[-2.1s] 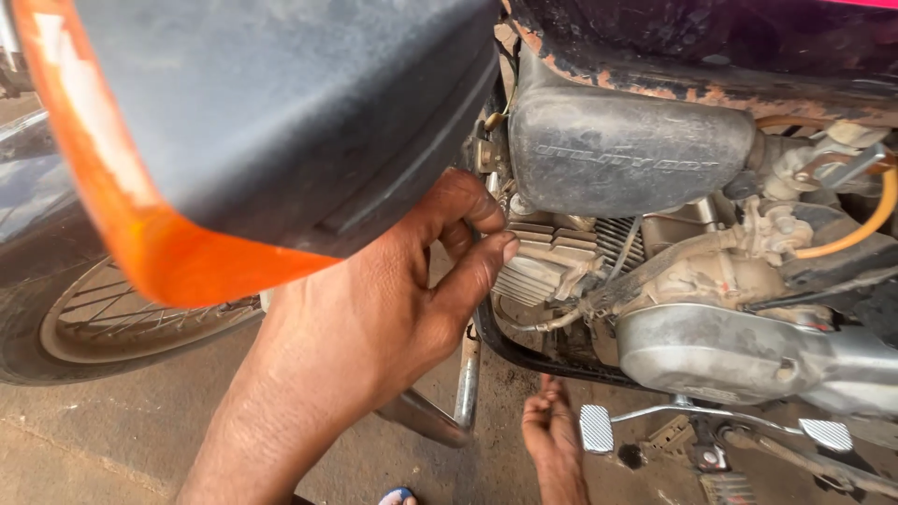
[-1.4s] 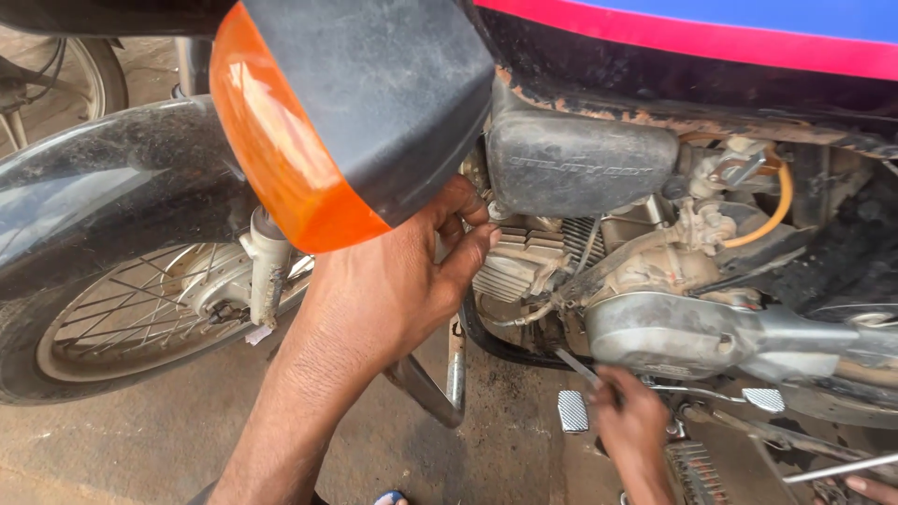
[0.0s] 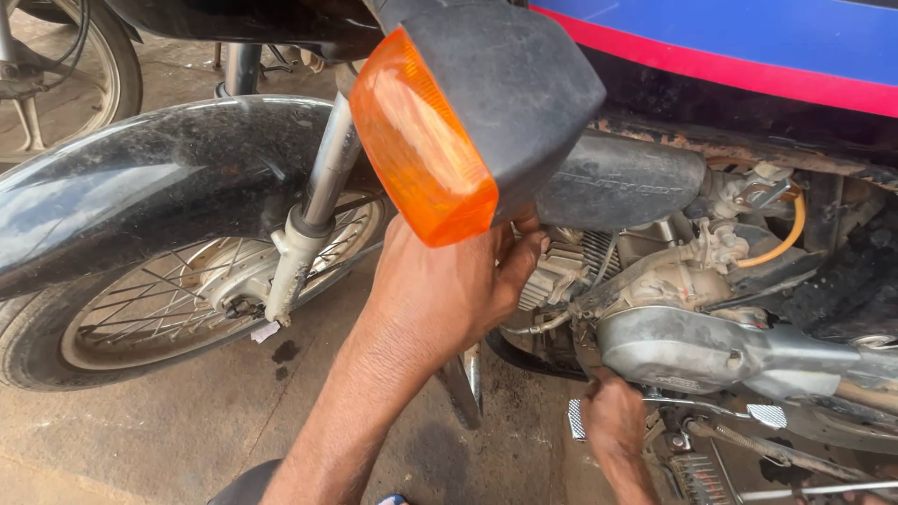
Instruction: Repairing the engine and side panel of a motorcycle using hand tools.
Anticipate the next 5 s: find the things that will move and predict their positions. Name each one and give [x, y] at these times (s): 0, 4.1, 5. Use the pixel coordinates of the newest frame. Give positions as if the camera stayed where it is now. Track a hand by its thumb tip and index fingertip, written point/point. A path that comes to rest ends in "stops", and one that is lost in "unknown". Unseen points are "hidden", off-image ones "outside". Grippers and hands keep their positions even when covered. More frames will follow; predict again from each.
orange cloth: hidden [571, 490] outside
left hand: [536, 241]/[519, 226] [562, 490]/[550, 459] outside/[589, 491]
right hand: [592, 390]/[591, 378] outside outside/[712, 501]

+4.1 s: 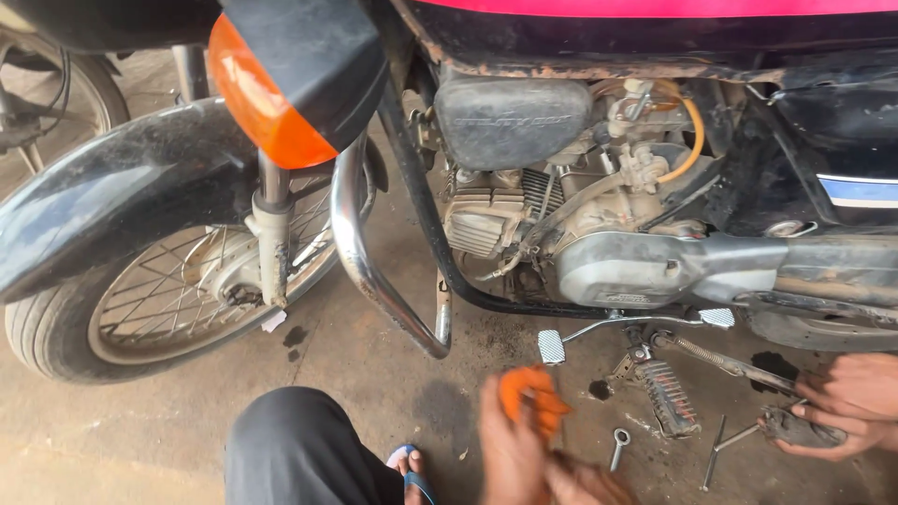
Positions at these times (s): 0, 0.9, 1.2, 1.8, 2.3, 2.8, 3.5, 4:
thin flat metal strip: hidden hidden hidden hidden [593, 412] [571, 377] [558, 369] [537, 429]
orange cloth: [533, 397] [574, 436] [571, 411] [568, 435] [478, 411] [544, 428] [532, 418] [506, 426]
left hand: [524, 397]/[515, 375] [584, 435]/[558, 402] [561, 416]/[558, 394] [581, 441]/[567, 420] [464, 372]/[472, 363] [538, 406]/[530, 393] [540, 397]/[542, 395] [493, 389]/[510, 399]
right hand: outside/[573, 468] [701, 424]/[678, 403] [652, 443]/[636, 429] [563, 462]/[563, 430] [600, 416]/[581, 395] [574, 434]/[560, 414] [563, 448]/[547, 424] [535, 453]/[526, 448]

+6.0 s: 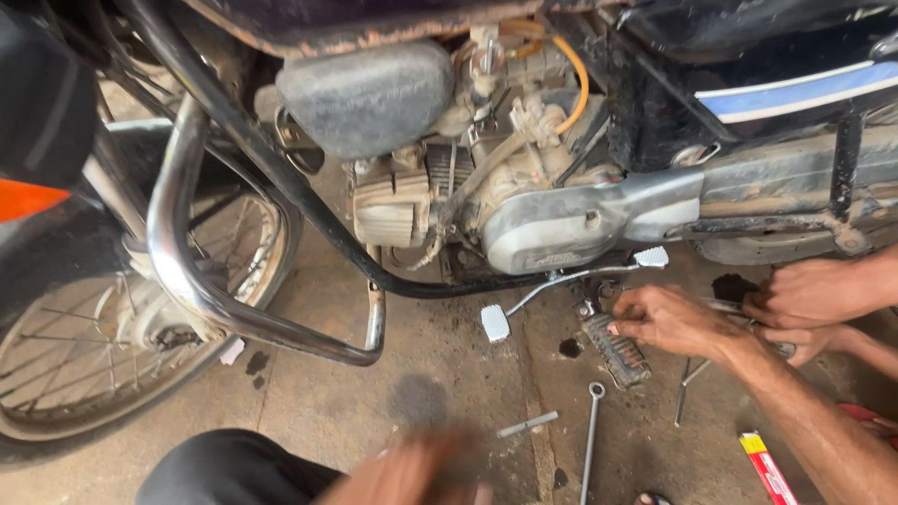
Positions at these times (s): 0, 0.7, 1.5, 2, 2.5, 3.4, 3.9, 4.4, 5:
thin flat metal strip: [528, 424] [528, 424] [528, 424] [528, 424] [536, 446] [549, 429] [538, 419] [490, 365] [483, 279]
chrome heel-toe gear lever: [568, 276] [583, 286] [593, 293] [574, 281] stops
left hand: outside/[449, 450] [508, 311]/[508, 324] [503, 323]/[494, 323] [457, 336]/[444, 324] [443, 347]/[433, 339] [438, 354]/[449, 341] [447, 354]/[448, 336] [447, 347]/[435, 338] [441, 345]/[444, 331]
right hand: [619, 330]/[622, 323] [658, 261]/[660, 266] [680, 268]/[685, 286] [576, 324]/[583, 353] [551, 449]/[551, 437] [561, 449]/[569, 438] [545, 433]/[552, 436] [521, 371]/[505, 364] [509, 293]/[505, 286]

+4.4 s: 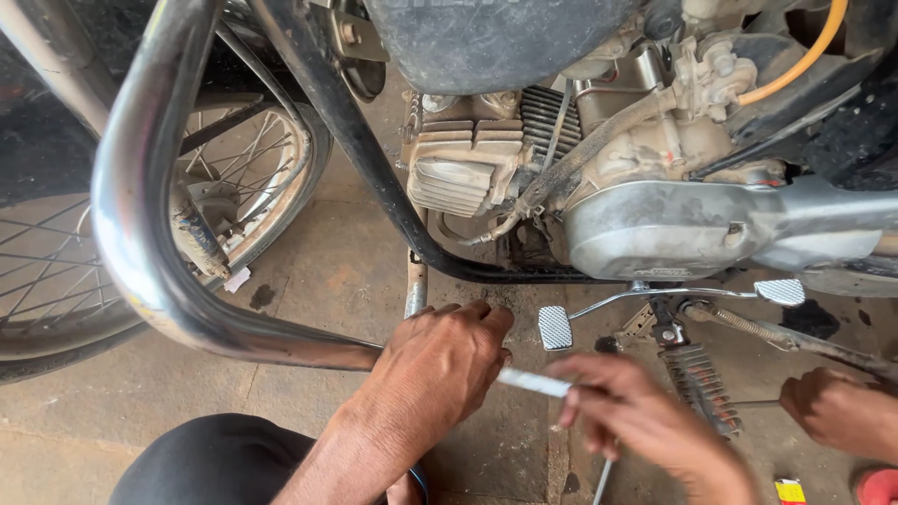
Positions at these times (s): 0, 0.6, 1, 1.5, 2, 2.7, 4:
thin flat metal strip: [537, 383] [539, 270] hidden hidden hidden hidden hidden
left hand: [498, 362]/[484, 345] [493, 359]/[497, 340] [484, 362]/[493, 349] [496, 386]/[505, 365] [529, 438]/[528, 423] [553, 467]/[535, 456] [545, 458]/[536, 456]
right hand: [568, 391]/[545, 375] [559, 288]/[554, 277] [598, 285]/[591, 278] [601, 304]/[590, 282] [564, 293]/[545, 266] [598, 303]/[589, 286] [539, 290]/[532, 265]

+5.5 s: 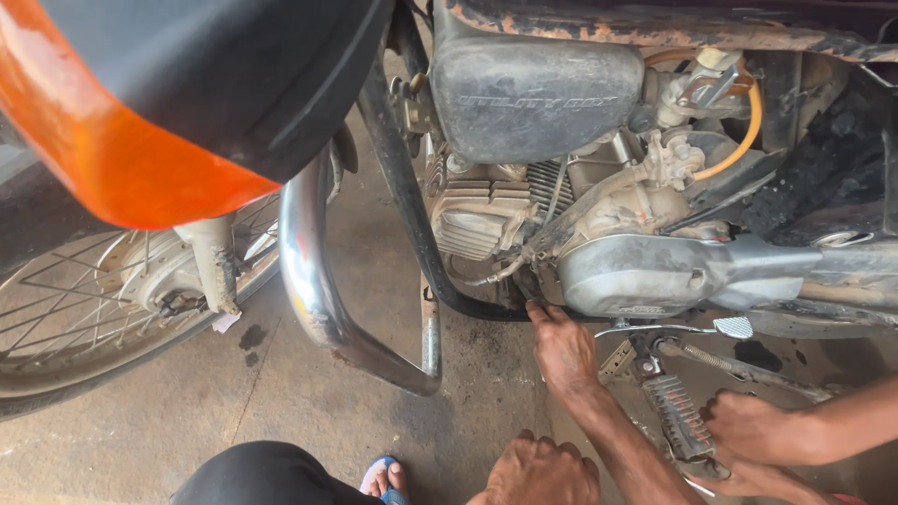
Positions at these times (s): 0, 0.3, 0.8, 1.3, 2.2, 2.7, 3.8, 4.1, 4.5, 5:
thin flat metal strip: hidden hidden hidden hidden hidden [512, 286] [523, 311] hidden hidden hidden
left hand: [563, 491]/[552, 483] [564, 496]/[553, 481] [656, 479]/[685, 427] outside/[544, 495] outside/[536, 495] outside/[535, 502] outside outside outside outside/[539, 504]
right hand: [557, 326]/[537, 301] [546, 316]/[540, 293] [543, 314]/[534, 309] [534, 311]/[530, 302] [550, 323]/[541, 308] [531, 316]/[518, 296] [538, 336]/[532, 323] [544, 334]/[535, 321] [537, 318]/[532, 301] [534, 312]/[531, 294]

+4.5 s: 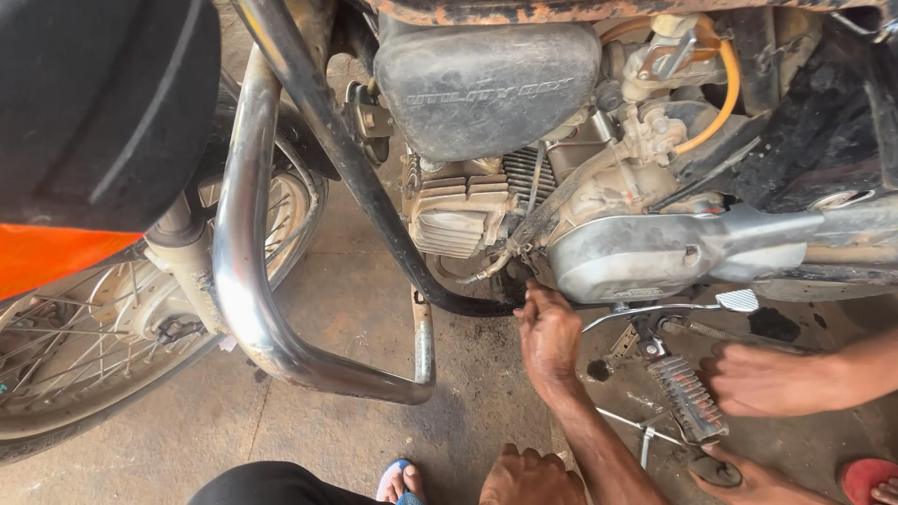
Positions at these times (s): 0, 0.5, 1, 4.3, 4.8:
left hand: outside/[548, 497] [573, 498]/[548, 493] [582, 496]/[564, 490] unknown
right hand: [533, 303]/[528, 286] [531, 297]/[525, 279] [531, 280]/[524, 283] [554, 276]/[555, 270] [587, 317]/[577, 299]

